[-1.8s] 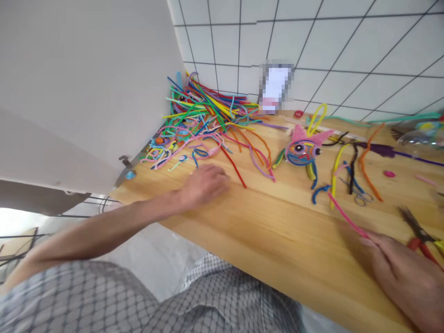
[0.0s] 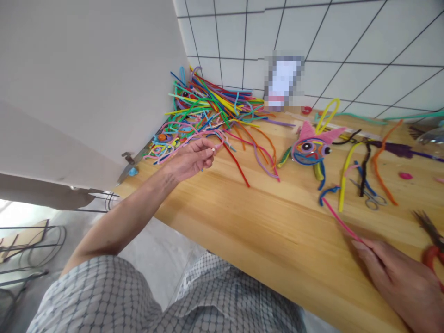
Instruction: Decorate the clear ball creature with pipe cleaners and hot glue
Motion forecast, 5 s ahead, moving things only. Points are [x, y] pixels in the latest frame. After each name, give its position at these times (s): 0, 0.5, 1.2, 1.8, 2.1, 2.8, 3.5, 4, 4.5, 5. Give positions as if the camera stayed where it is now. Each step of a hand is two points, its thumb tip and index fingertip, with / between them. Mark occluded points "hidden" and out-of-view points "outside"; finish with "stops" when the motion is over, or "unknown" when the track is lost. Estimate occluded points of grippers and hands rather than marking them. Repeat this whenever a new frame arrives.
pink pipe cleaner: [343, 225] [344, 223] [342, 223] [339, 223] [339, 223] [361, 246] stops
small white bead: [213, 150] [240, 153] [286, 148] [273, 170] [277, 168] [292, 177] [292, 194] [294, 191] [293, 195] [289, 187]
left hand: [215, 152]/[212, 150] [247, 158]/[238, 153] [289, 151]/[281, 155] [268, 172]/[270, 173] [275, 167]/[272, 170] [288, 176]/[281, 180] [289, 193]/[285, 197] [293, 192]/[285, 194] [293, 197]/[286, 198] [288, 189]/[282, 190]
right hand: [354, 247]/[350, 240] [358, 246]/[352, 241] [354, 240]/[344, 239] [350, 238]/[342, 236] [350, 238]/[341, 235] [324, 208]/[322, 207] [292, 191]/[291, 201] [296, 194]/[295, 190] [295, 194]/[293, 197] [296, 194]/[294, 189]

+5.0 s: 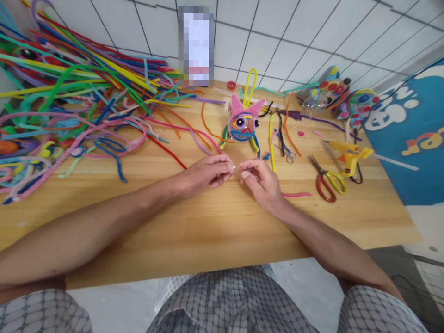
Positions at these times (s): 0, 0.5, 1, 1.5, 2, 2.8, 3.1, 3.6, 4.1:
small white bead: [234, 167] [222, 214] hidden hidden hidden hidden hidden hidden hidden
left hand: [234, 170]/[228, 173] [229, 218]/[214, 217] [154, 275]/[166, 259] [157, 139]/[150, 131] [171, 146]/[169, 132] [162, 139]/[161, 132] [177, 133]/[175, 126] [233, 188]/[235, 174] [229, 181]/[230, 180]
right hand: [241, 172]/[239, 168] [238, 175]/[236, 172] [235, 182]/[231, 183] [233, 185]/[228, 189] [228, 189]/[227, 193] [219, 192]/[222, 192] [219, 192]/[222, 192] [227, 195]/[224, 199] [225, 195]/[221, 197]

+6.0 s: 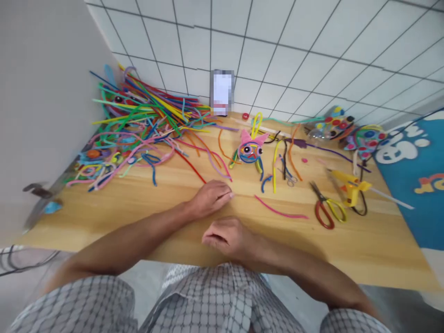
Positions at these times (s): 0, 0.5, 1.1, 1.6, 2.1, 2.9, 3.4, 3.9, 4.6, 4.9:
long green pipe cleaner: hidden hidden hidden [138, 102] [139, 96] [110, 73] [146, 83] [143, 78] [164, 116] [166, 109]
left hand: [232, 194]/[227, 201] [232, 194]/[230, 200] [138, 113]/[139, 111] [136, 111]/[139, 116] [134, 111]/[137, 118] [112, 94]/[111, 85] [141, 90]/[139, 81] [142, 91]/[143, 87] [167, 118]/[166, 119] [163, 116]/[161, 118]

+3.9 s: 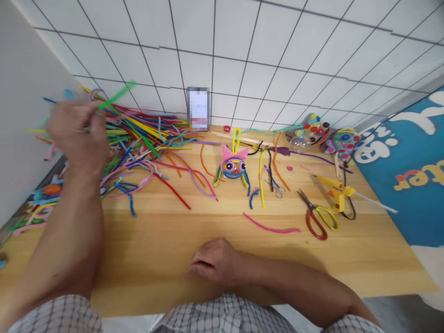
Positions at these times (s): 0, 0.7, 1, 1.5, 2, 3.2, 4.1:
long green pipe cleaner: [108, 103] [140, 137] [141, 130] [148, 133] [169, 169] [256, 228] [255, 265]
left hand: [108, 116]/[109, 112] [142, 140]/[143, 140] [139, 137]/[137, 139] [151, 134]/[151, 144] [166, 170]/[171, 169] [148, 166]/[153, 167] [175, 183]/[178, 184]
right hand: [186, 273]/[189, 271] [186, 273]/[188, 271] [186, 273]/[188, 272] [188, 263]/[191, 264] [178, 214]/[187, 196] [278, 187]/[275, 191] [227, 235]/[231, 237]

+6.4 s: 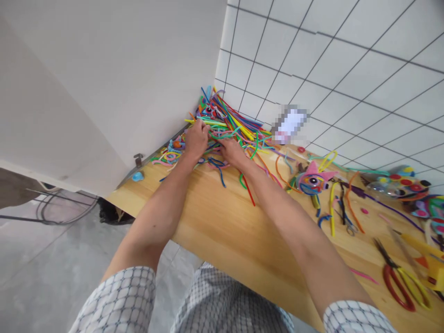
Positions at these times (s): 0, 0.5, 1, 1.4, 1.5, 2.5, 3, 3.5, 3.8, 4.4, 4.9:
long green pipe cleaner: [260, 173] [248, 161] [264, 149] stops
short green pipe cleaner: hidden [246, 136] [280, 148] [319, 202] [322, 214] [327, 229] [309, 229] [304, 227] [310, 229] [366, 200] [398, 216]
left hand: [206, 126]/[207, 129] [205, 137]/[203, 137] [241, 168]/[240, 160] [242, 151]/[238, 148] [279, 177]/[274, 177] [303, 217]/[295, 220] [303, 225]/[299, 228] [292, 225]/[292, 226] [301, 228]/[297, 228] [357, 201]/[344, 201] [406, 185]/[369, 186]

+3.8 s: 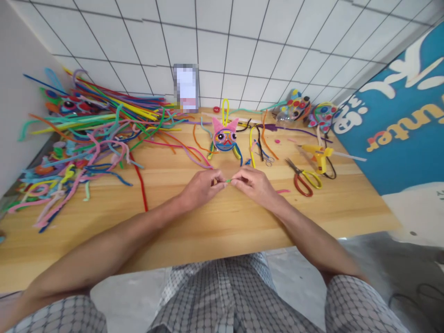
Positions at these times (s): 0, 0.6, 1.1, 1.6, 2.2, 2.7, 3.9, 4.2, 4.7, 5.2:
short green pipe cleaner: [229, 181] [234, 138] [250, 140] [256, 145] [250, 146] [248, 143] [245, 152] [234, 146] [243, 152] [247, 150]
left hand: [224, 184]/[221, 187] [228, 142]/[223, 147] [242, 110]/[231, 124] [233, 128]/[231, 132] [229, 131]/[227, 137] [241, 118]/[234, 132] [241, 123]/[229, 133] [240, 109]/[230, 129] [242, 123]/[231, 134] [242, 121]/[232, 131]
right hand: [231, 180]/[233, 184] [238, 137]/[239, 144] [240, 112]/[243, 128] [244, 129]/[247, 136] [239, 131]/[241, 139] [238, 125]/[244, 135] [234, 132]/[241, 141] [231, 125]/[239, 139] [232, 130]/[241, 142] [236, 127]/[244, 141]

